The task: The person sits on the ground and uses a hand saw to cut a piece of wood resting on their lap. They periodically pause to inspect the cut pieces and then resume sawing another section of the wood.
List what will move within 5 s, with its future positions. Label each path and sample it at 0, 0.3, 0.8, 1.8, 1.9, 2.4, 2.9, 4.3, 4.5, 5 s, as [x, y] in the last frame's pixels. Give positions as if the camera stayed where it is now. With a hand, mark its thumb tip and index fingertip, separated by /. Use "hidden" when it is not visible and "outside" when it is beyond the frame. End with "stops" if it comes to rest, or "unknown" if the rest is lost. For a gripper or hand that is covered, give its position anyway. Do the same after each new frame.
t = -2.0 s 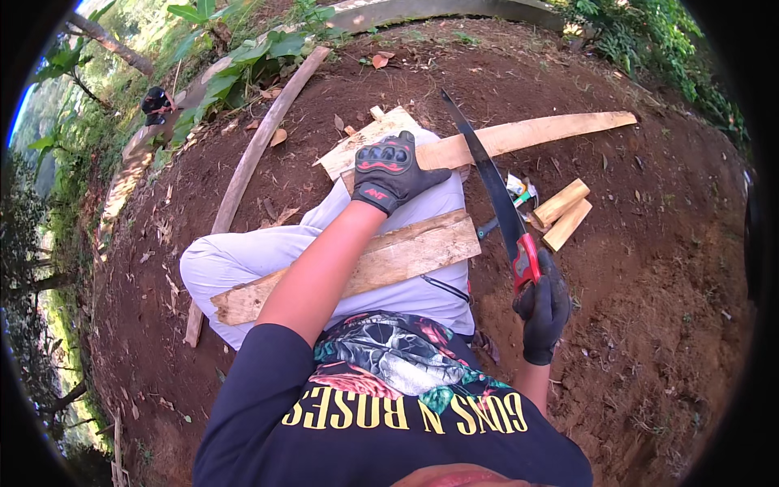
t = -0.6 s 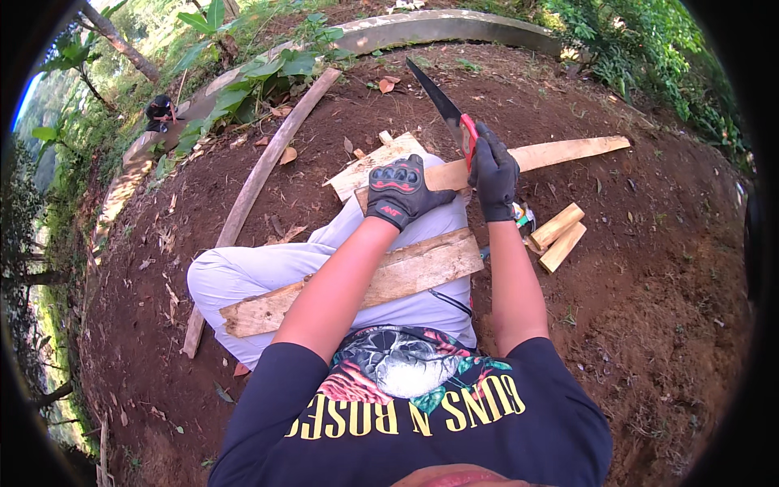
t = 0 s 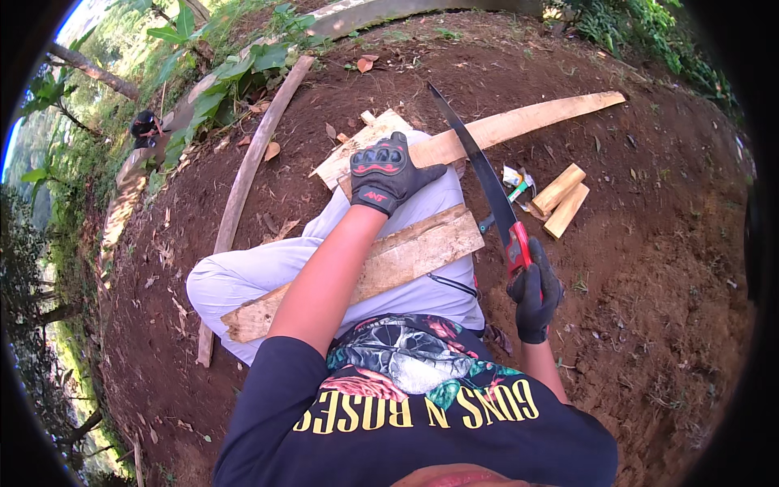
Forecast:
hand saw with red handle: [494, 192] [446, 110] [456, 98] [495, 184] [507, 202] [503, 196] [491, 182] [447, 99] [456, 108] [504, 205]
long pale wooden plank: [505, 125] [509, 122] [522, 121] [510, 125] [508, 125] [511, 121] [507, 126] [520, 120] [512, 120] [500, 125]
left hand: [441, 173]/[400, 152] [437, 171]/[392, 149] [432, 178]/[401, 151] [448, 168]/[433, 140] [449, 165]/[433, 138] [442, 155]/[429, 136] [446, 163]/[433, 144] [448, 157]/[427, 145] [445, 158]/[425, 142] [444, 163]/[428, 145]
right hand: [533, 265]/[534, 238] [481, 148]/[477, 130] [493, 134]/[490, 113] [537, 242]/[534, 216] [553, 264]/[552, 238] [546, 261]/[544, 232] [532, 244]/[530, 218] [477, 124]/[472, 108] [492, 153]/[488, 133] [550, 283]/[549, 254]

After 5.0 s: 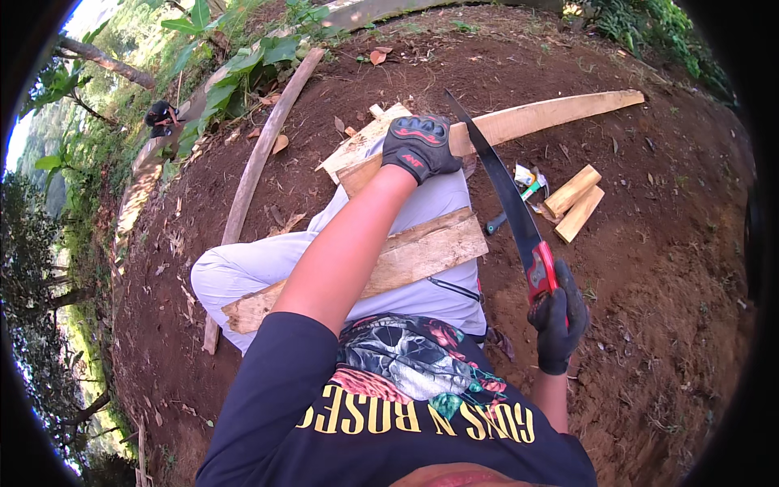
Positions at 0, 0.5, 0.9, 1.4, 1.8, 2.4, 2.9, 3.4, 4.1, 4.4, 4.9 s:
hand saw with red handle: [514, 207] [470, 103] [507, 215] [454, 86] [512, 210] [460, 90] [511, 207] [458, 91] [477, 131] [452, 81] [513, 218]
long pale wooden plank: [514, 122] [528, 118] [514, 120] [537, 113] [517, 123] [533, 111] [521, 118] [536, 119] [524, 117] [532, 116] [519, 122]
left hand: [453, 159]/[437, 140] [456, 153]/[441, 138] [454, 154]/[436, 135] [457, 151]/[440, 138] [459, 158]/[442, 139] [456, 143]/[438, 128] [454, 154]/[433, 136] [459, 149]/[442, 136] [456, 153]/[438, 139] [457, 153]/[440, 137] [460, 159]/[440, 141]
right hand: [557, 292]/[558, 262] [502, 148]/[498, 127] [541, 298]/[544, 270] [490, 117]/[486, 100] [548, 294]/[548, 269] [497, 128]/[493, 107] [549, 295]/[550, 268] [490, 121]/[487, 102] [518, 186]/[517, 161] [490, 119]/[487, 97] [550, 303]/[553, 277]

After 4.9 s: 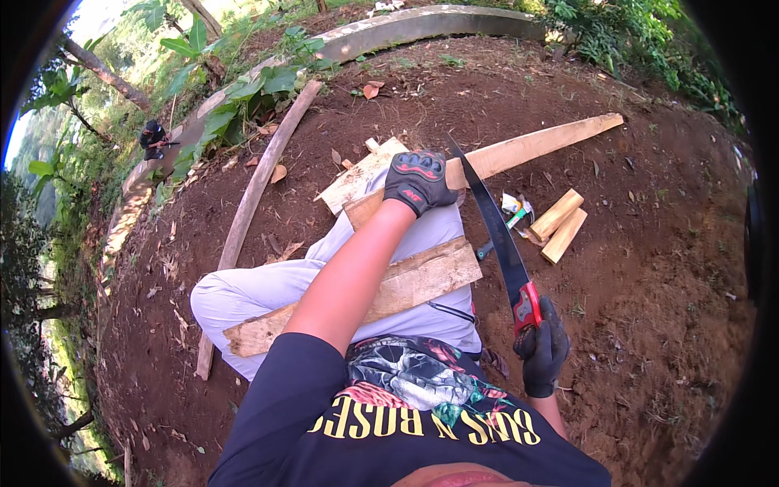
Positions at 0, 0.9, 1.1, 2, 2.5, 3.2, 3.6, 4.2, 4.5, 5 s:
hand saw with red handle: [503, 243] [484, 204] [500, 242] [489, 223] [461, 151] [499, 254] [493, 223] [444, 128] [477, 192] [464, 163]
left hand: [452, 191]/[433, 175] [451, 191]/[431, 172] [447, 189]/[428, 172] [451, 190]/[428, 171] [447, 189]/[428, 172] [445, 189]/[423, 168] [440, 181]/[417, 160] [449, 185]/[424, 166] stops
right hand: [542, 318]/[542, 294] [523, 271]/[521, 248] [542, 309]/[541, 286] [525, 287]/[524, 263] [494, 199]/[492, 179] [533, 320]/[533, 297] [532, 286]/[529, 263] [477, 162]/[473, 145] [510, 252]/[506, 230] [503, 216]/[499, 192]

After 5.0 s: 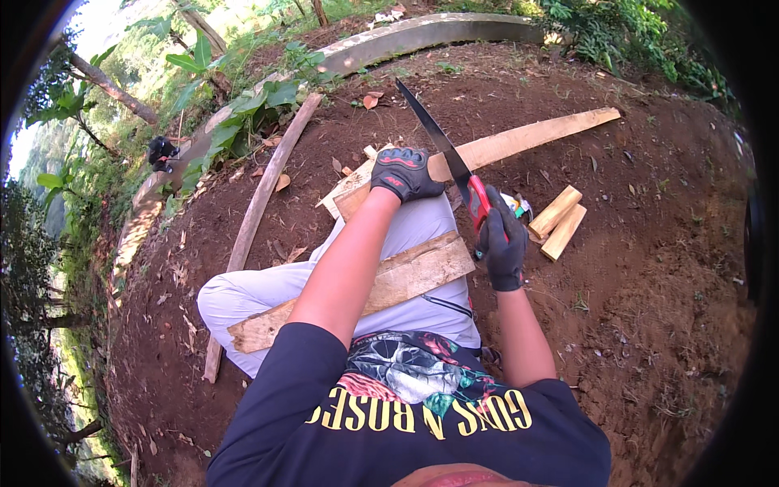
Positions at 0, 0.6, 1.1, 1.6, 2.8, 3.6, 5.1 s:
hand saw with red handle: [455, 162] [484, 231] [442, 138] [483, 220] [478, 202] [488, 221] [485, 211]
right hand: [495, 211]/[491, 189] [523, 292]/[522, 267] [486, 180]/[482, 162] [522, 286]/[522, 261] [524, 261]/[520, 235] [533, 289]/[529, 262] [525, 272]/[521, 246]

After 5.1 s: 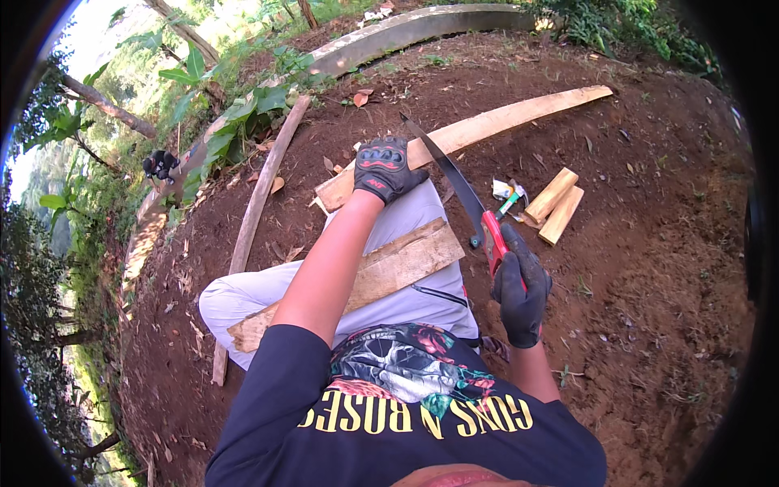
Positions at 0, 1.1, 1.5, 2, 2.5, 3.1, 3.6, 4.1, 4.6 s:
hand saw with red handle: [469, 197] [423, 133] [488, 210] [408, 119] [493, 217] [468, 192] [455, 182] [449, 195] [447, 207]
long pale wooden plank: [481, 125] [489, 128] [479, 131] [487, 123] [480, 131] [487, 124] [506, 119] stops
short pale wooden block: hidden hidden hidden hidden hidden hidden [384, 200] [385, 189] [333, 175]
left hand: [425, 172]/[402, 150] [427, 166]/[408, 159] [429, 171]/[406, 156] [426, 167]/[405, 155] [426, 172]/[405, 156] [424, 170]/[405, 153] [434, 191]/[418, 167] [431, 189]/[402, 156] [361, 138]/[337, 137]
right hand: [514, 256]/[509, 231] [455, 141]/[453, 133] [544, 260]/[536, 236] [444, 136]/[442, 121] [559, 281]/[551, 254] [524, 226]/[514, 205] [473, 180]/[470, 175] [477, 206]/[474, 193] [483, 233]/[486, 223]

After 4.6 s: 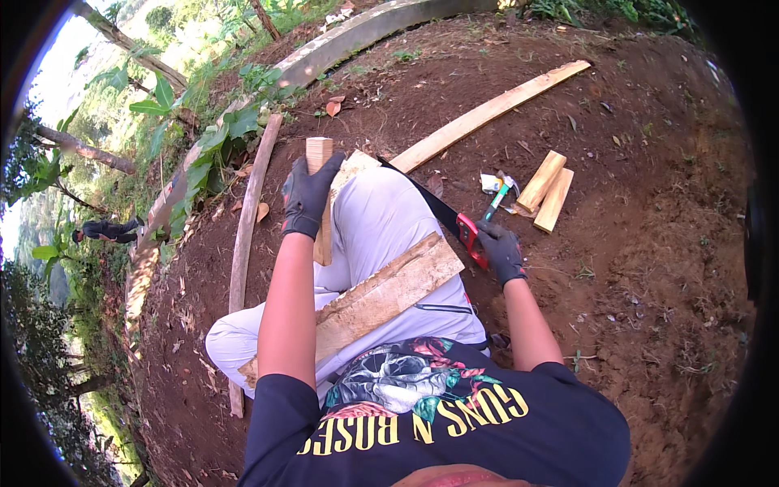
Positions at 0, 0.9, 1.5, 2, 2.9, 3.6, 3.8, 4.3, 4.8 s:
short pale wooden block: [320, 198] [492, 204] [541, 185] [542, 182] [543, 196] [521, 188] [500, 155] [410, 110] [369, 165]
short yellowish wooden block: [542, 180] [542, 180] [542, 180] [557, 176] [554, 193] [533, 183] [514, 152] [437, 100] [388, 162]
short yellowish wooden block: [554, 200] [554, 200] [554, 200] [554, 200] [561, 194] [541, 180] [523, 147] [459, 89] [408, 156]
left hand: [344, 157]/[319, 157] [402, 179]/[390, 164] [401, 184]/[392, 171] [401, 184]/[393, 171] [395, 183]/[387, 171] [408, 181]/[387, 162] [426, 175]/[383, 150] [471, 141]/[398, 86] [412, 182]/[378, 125]
right hand: [480, 233]/[481, 222] [493, 193]/[492, 189] [532, 190]/[551, 191] [528, 182]/[551, 188] [536, 193]/[554, 204] [518, 199]/[546, 188] [494, 165]/[524, 155] [409, 156]/[436, 130] [396, 204]/[386, 146]

